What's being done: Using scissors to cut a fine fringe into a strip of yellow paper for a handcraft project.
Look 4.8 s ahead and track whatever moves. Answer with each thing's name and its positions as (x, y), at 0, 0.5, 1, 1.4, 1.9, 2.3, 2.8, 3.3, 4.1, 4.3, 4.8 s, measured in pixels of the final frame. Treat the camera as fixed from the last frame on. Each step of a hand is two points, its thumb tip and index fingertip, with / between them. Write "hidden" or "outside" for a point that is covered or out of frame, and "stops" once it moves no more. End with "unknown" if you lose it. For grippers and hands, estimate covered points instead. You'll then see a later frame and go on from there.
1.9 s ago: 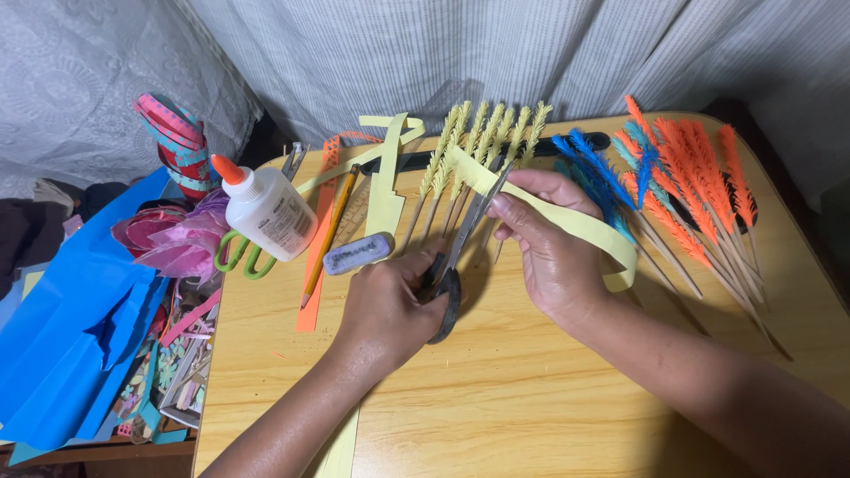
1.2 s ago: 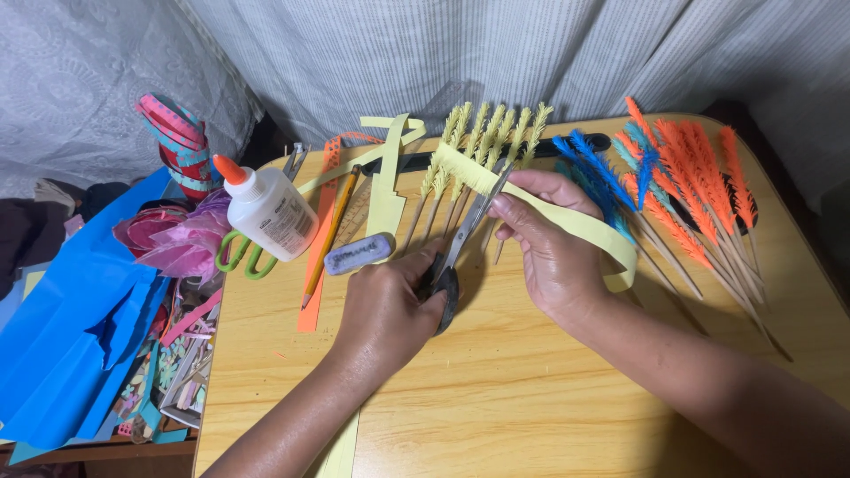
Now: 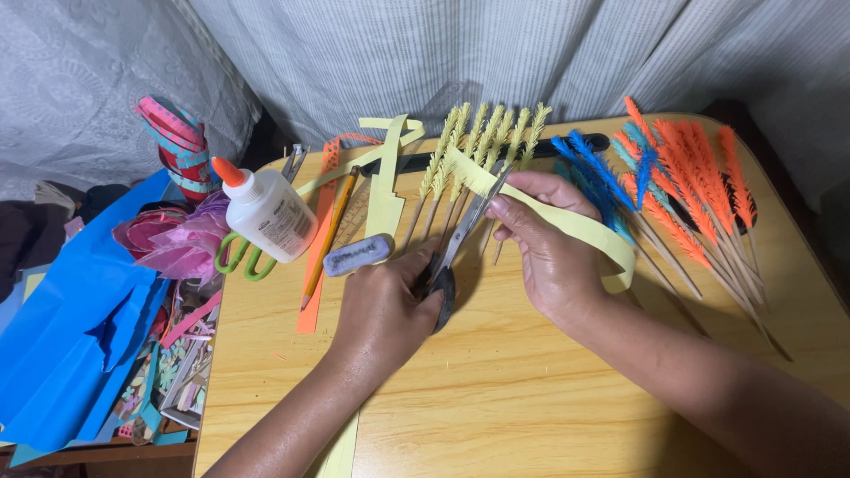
yellow paper strip with fringe: (554, 216) (551, 212) (550, 191) (545, 190) (542, 191) (542, 197) stops
left hand: (444, 291)/(441, 239) (442, 289)/(442, 236) (446, 299)/(439, 235) (439, 298)/(432, 231) (447, 297)/(442, 232) (464, 295)/(460, 240) (477, 290)/(460, 244) (473, 283)/(459, 235) (455, 291)/(454, 235) (450, 292)/(450, 239) (447, 290)/(443, 239)
right hand: (494, 204)/(509, 179) (499, 199)/(508, 174) (510, 189)/(514, 164) (509, 189)/(514, 167) (509, 192)/(515, 170) (503, 197)/(515, 182) stops

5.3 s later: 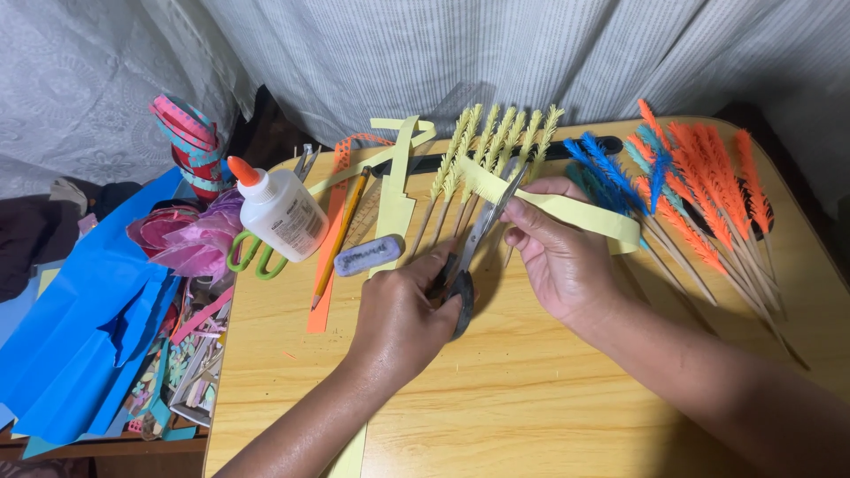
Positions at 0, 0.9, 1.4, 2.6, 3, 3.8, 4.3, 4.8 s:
left hand: (457, 300)/(453, 246) (457, 296)/(457, 240) (460, 298)/(460, 244) (481, 296)/(471, 245) (480, 291)/(471, 243) (462, 297)/(466, 245) (454, 301)/(456, 250) (462, 299)/(462, 246)

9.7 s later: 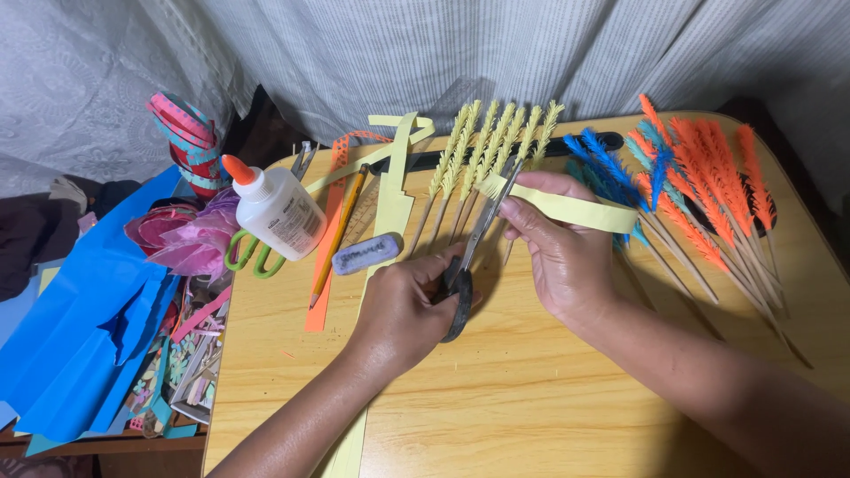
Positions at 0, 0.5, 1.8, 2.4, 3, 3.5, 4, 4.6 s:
left hand: (461, 292)/(467, 241) (453, 295)/(453, 240) (479, 298)/(478, 249) (456, 296)/(454, 245) (476, 299)/(471, 248) (460, 295)/(460, 245) stops

